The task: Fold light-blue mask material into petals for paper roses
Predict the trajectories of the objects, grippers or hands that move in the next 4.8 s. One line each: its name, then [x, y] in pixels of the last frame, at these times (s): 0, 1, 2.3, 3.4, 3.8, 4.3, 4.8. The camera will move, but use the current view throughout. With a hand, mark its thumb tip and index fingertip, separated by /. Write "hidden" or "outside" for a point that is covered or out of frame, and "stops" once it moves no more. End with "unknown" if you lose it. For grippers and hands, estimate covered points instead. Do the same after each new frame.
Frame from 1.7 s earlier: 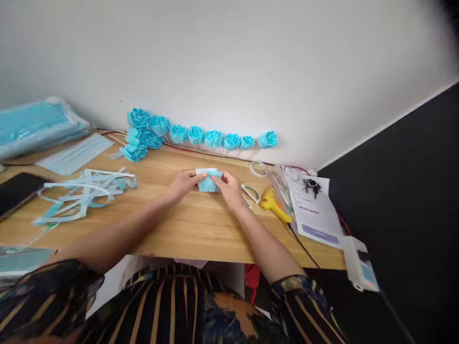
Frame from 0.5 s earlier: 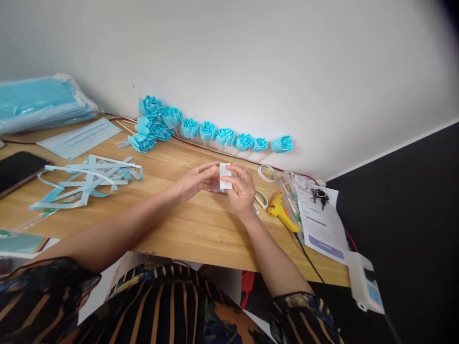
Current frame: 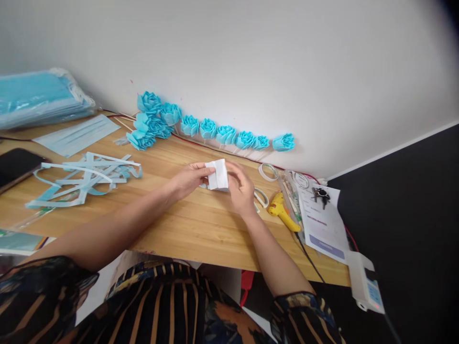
blue-and-white mask piece: [217, 174] [217, 178] [216, 178] [213, 177] [228, 175] [219, 175] [237, 165]
left hand: [218, 169]/[218, 171] [209, 173]/[213, 173] [217, 174]/[210, 179] [216, 168]/[209, 178] [214, 165]/[213, 162] [216, 177]/[218, 160] [213, 191]/[220, 185]
right hand: [228, 176]/[223, 164] [229, 175]/[223, 174] [221, 177]/[219, 180] [223, 178]/[221, 178] [234, 169]/[233, 170] [228, 171]/[231, 165] [245, 166]/[245, 164]

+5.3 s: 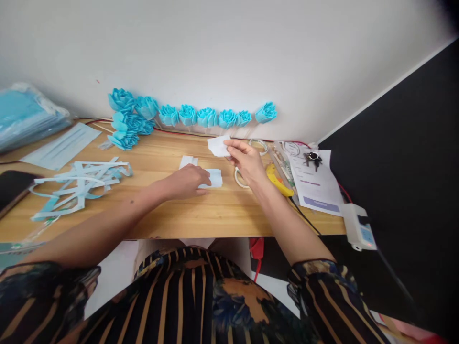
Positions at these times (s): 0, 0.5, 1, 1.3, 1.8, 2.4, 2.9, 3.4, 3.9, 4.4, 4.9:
blue-and-white mask piece: [219, 145] [207, 174] [212, 177] [212, 178] hidden hidden hidden hidden hidden hidden hidden
blue-and-white mask piece: [189, 162] [189, 162] [189, 162] [189, 162] [191, 165] [201, 155] [199, 158] [209, 158] [209, 173] hidden hidden
left hand: [207, 191]/[210, 188] [197, 162]/[201, 164] [206, 180]/[209, 184] [207, 189]/[209, 188] [190, 165]/[185, 165] [196, 160]/[195, 159] [196, 160]/[197, 153] [193, 157]/[192, 141] [196, 164]/[202, 155] [204, 181]/[209, 186] [201, 171]/[204, 164]
right hand: [226, 150]/[225, 145] [213, 175]/[212, 170] [219, 177]/[215, 172] [218, 172]/[211, 171] [212, 175]/[208, 175] [199, 154]/[197, 151] [204, 156]/[205, 142] [213, 151]/[219, 133] [214, 169]/[216, 155] [213, 174]/[210, 164] [213, 176]/[212, 174]

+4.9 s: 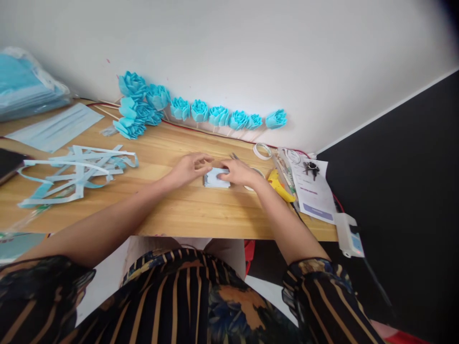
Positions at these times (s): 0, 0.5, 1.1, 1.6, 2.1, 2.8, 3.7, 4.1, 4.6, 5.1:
stack of light-blue mask pieces: [217, 179] [209, 162] [210, 162] [209, 166] [210, 165] [211, 164] [211, 164] [212, 166] [211, 164] [213, 161]
left hand: [211, 168]/[213, 162] [209, 165]/[208, 163] [212, 169]/[210, 159] [211, 171]/[210, 159] [207, 167]/[206, 165] [207, 173]/[202, 163] [207, 171]/[208, 152] [208, 166]/[202, 165] [210, 162]/[203, 163] [211, 159]/[207, 159]
right hand: [220, 175]/[218, 172] [207, 164]/[217, 132] [211, 170]/[213, 147] [211, 172]/[209, 157] [215, 169]/[211, 164] [211, 172]/[210, 162] [210, 172]/[210, 160] [211, 170]/[213, 168] [213, 168]/[216, 170] [213, 166]/[215, 168]

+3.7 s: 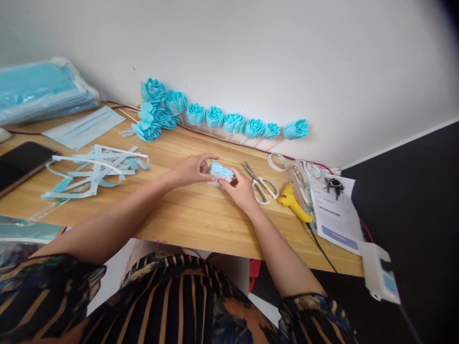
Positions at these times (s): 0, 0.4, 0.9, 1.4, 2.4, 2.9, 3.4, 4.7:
left hand: [216, 180]/[219, 160] [218, 175]/[212, 173] [220, 171]/[213, 171] [221, 168]/[217, 168] [221, 175]/[216, 168] [219, 174]/[215, 169] [221, 178]/[215, 171] [221, 169]/[220, 168]
right hand: [220, 181]/[220, 168] [220, 179]/[222, 177] [222, 177]/[226, 179] [223, 175]/[224, 177] [224, 179]/[225, 174] [222, 181]/[225, 173] [221, 183]/[225, 181] [231, 171]/[228, 170]

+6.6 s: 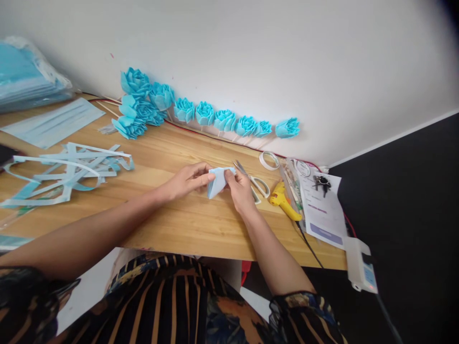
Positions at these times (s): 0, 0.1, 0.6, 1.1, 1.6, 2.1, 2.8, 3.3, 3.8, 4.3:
stack of light-blue mask pieces: [219, 181] [218, 177] [212, 172] [212, 174] [211, 175] [214, 175] [213, 178] [249, 156] [246, 147] [233, 150]
white-handled scissors: [252, 183] [252, 183] [252, 183] [252, 183] [252, 183] [252, 183] [252, 183] [252, 183] [251, 186] [194, 177]
left hand: [217, 177]/[211, 181] [216, 181]/[208, 180] [209, 178]/[203, 174] [213, 175]/[210, 173] [213, 168]/[208, 172] [209, 182]/[210, 170] [212, 176]/[209, 176] [209, 170]/[209, 168] [248, 215]/[253, 207] [197, 191]/[191, 194]
right hand: [226, 169]/[222, 178] [223, 170]/[221, 176] [212, 179]/[213, 172] [215, 177]/[217, 179] [215, 176]/[216, 181] [212, 181]/[214, 173] [213, 180]/[215, 177] [256, 155]/[255, 160] [250, 147]/[250, 147] [236, 152]/[237, 151]

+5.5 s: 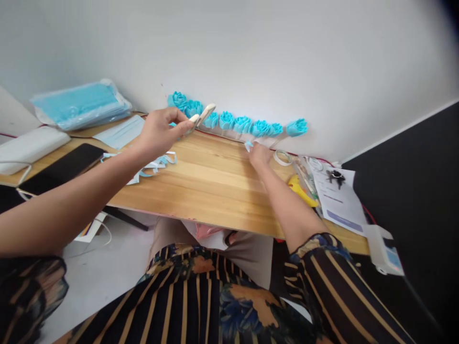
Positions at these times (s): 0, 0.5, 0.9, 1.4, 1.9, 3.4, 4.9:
stack of light-blue mask pieces: [249, 145] [183, 165] [143, 225] [263, 161] [322, 242] [232, 164] [230, 165]
white-handled scissors: [199, 119] [200, 104] [226, 125] [238, 154] [251, 173] [253, 181] [253, 181]
left hand: [193, 122]/[186, 128] [195, 109]/[188, 114] [221, 131]/[214, 133] [236, 162]/[230, 163] [248, 189]/[240, 190] [230, 165]/[225, 166] [228, 165]/[223, 166]
right hand: [248, 144]/[250, 147] [189, 167]/[182, 169] [151, 222]/[139, 223] [267, 164]/[265, 163] [327, 237]/[319, 238] [268, 157]/[261, 149] [261, 157]/[260, 157]

